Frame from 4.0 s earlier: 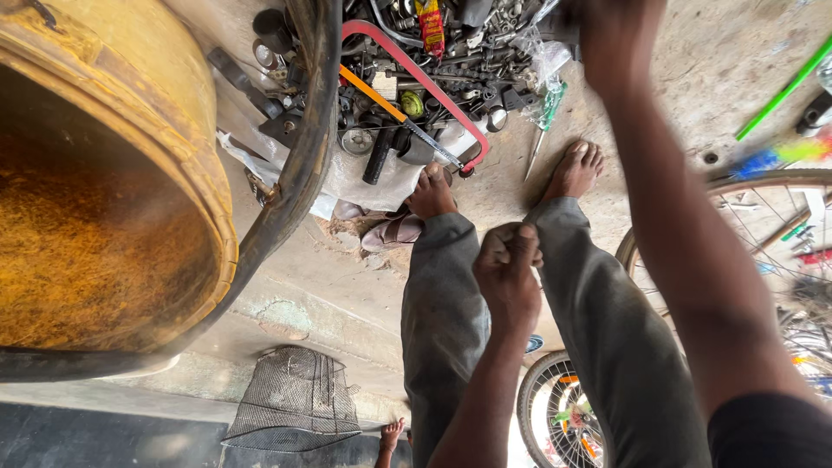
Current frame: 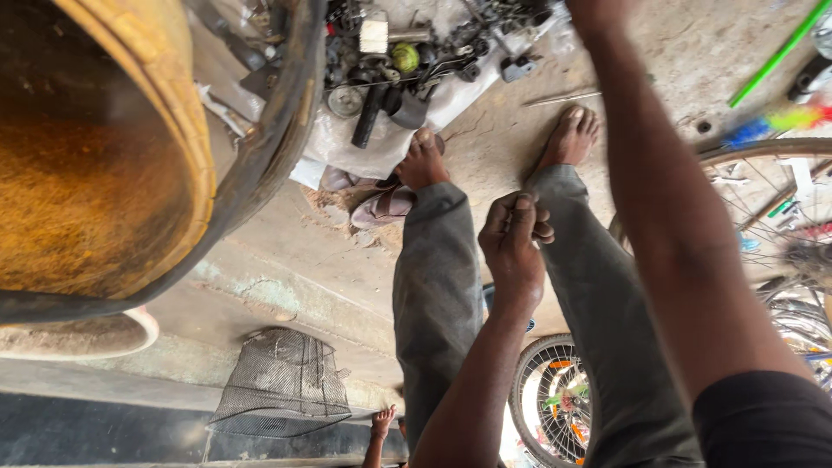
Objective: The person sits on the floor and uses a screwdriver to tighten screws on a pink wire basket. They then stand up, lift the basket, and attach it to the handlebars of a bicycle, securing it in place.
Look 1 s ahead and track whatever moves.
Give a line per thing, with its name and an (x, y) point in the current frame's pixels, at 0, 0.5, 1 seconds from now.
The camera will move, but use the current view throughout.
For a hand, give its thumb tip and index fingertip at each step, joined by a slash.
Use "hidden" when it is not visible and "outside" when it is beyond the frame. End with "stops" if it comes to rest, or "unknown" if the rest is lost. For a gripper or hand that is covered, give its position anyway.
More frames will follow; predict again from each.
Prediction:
handful of bolts and washers: (533, 231) (475, 223) (490, 221)
left hand: (523, 200)/(536, 198) (456, 203)/(469, 202) (473, 199)/(484, 203)

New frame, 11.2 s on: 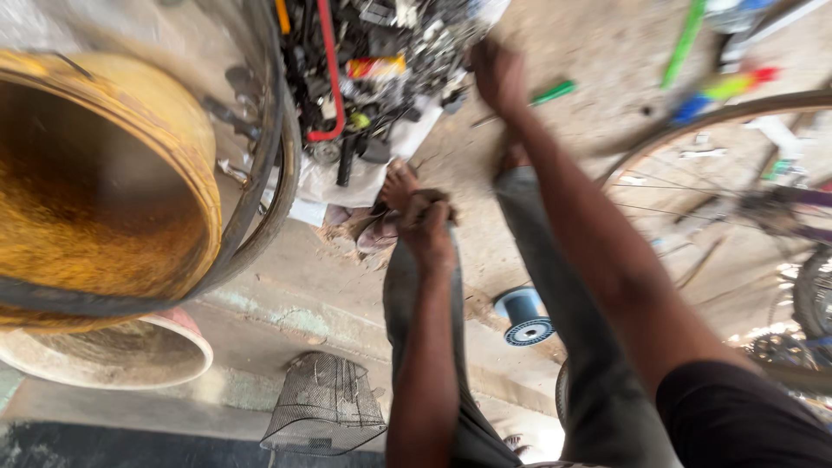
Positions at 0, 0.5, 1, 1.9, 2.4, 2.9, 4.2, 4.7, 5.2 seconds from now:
handful of bolts and washers: (438, 211) (571, 424) hidden hidden hidden outside outside outside outside
left hand: (446, 207)/(447, 205) (550, 431)/(578, 401) outside outside outside outside outside outside outside
right hand: (462, 28)/(464, 36) (718, 453)/(754, 465) outside outside outside outside outside outside outside

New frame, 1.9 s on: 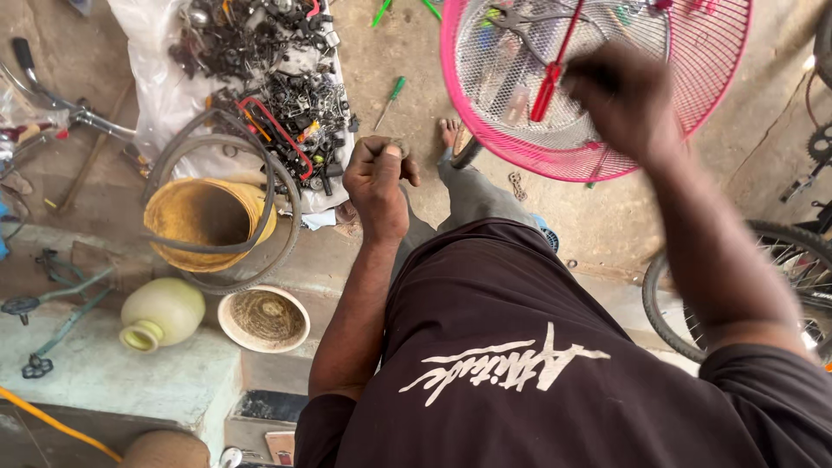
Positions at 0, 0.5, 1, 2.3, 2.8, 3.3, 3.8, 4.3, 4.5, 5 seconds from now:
handful of bolts and washers: hidden hidden (415, 172) (432, 133) (412, 159) (392, 184) (373, 208) (365, 190) (369, 188) (375, 184)
left hand: (396, 146)/(400, 151) (428, 165)/(416, 158) (390, 163)/(409, 152) (420, 124)/(436, 110) (379, 145)/(388, 160) (352, 171)/(372, 176) (358, 174)/(377, 178) (320, 172)/(381, 158) (316, 172)/(376, 144) (338, 169)/(384, 135)
right hand: (559, 88)/(561, 74) (539, 56)/(542, 58) (583, 64)/(580, 59) (426, 129)/(425, 123) (374, 195)/(377, 189) (362, 209)/(362, 205) (367, 214)/(367, 210) (391, 191)/(396, 185) (395, 200)/(393, 190) (386, 188)/(388, 181)

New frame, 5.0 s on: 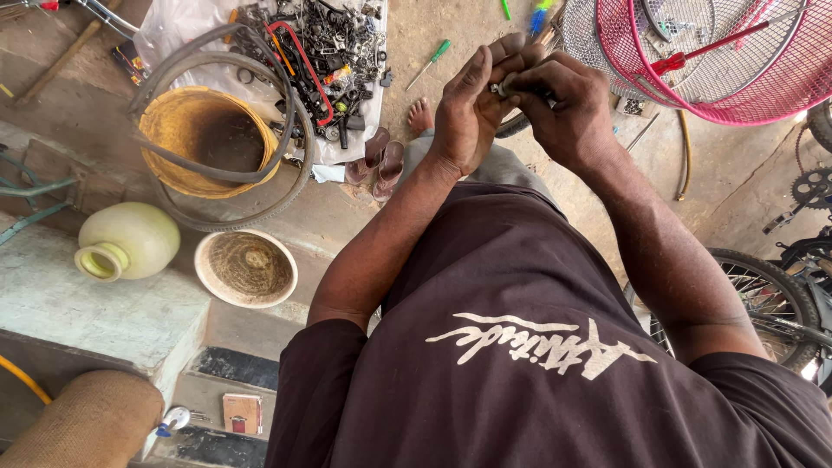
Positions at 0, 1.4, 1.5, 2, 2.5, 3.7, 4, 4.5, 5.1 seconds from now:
pink wire basket: (715, 36) (715, 36) (715, 36) (715, 36) (684, 67) (706, 86) (679, 84) outside outside
handful of bolts and washers: (499, 88) (540, 94) (541, 91) (555, 99) hidden hidden hidden hidden hidden
metal bracket plate: hidden hidden hidden hidden hidden hidden hidden (754, 13) (659, 3)
left hand: (477, 56)/(519, 38) (541, 63)/(549, 68) (540, 61)/(547, 66) (546, 78)/(553, 79) (539, 63)/(546, 79) (573, 75)/(574, 83) (558, 68)/(557, 73) (615, 10)/(607, 18) (654, 1)/outside
right hand: (512, 94)/(517, 86) (673, 43)/(659, 36) (657, 45)/(649, 42) (630, 56)/(631, 57) (675, 81)/(668, 82) (692, 119)/(692, 119) (734, 66)/(726, 75) (784, 4)/(783, 22) outside

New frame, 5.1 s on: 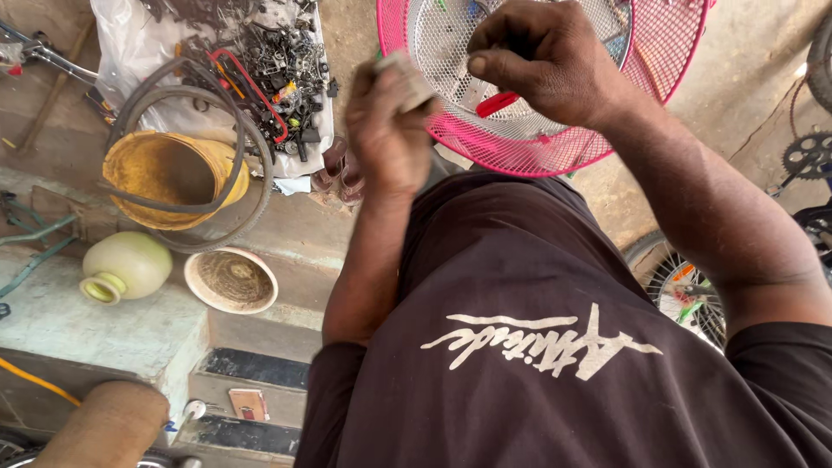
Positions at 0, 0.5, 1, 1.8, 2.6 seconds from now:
pink wire basket: (539, 62) (570, 77) (584, 84) (601, 82) (605, 81)
left hand: (396, 86)/(394, 74) (440, 83)/(451, 79) (440, 73)/(479, 58) (462, 86)/(478, 85) (472, 85)/(484, 81)
right hand: (485, 66)/(484, 54) (503, 59)/(504, 52) (500, 88)/(495, 79) (501, 94)/(497, 85) (494, 88)/(508, 75)

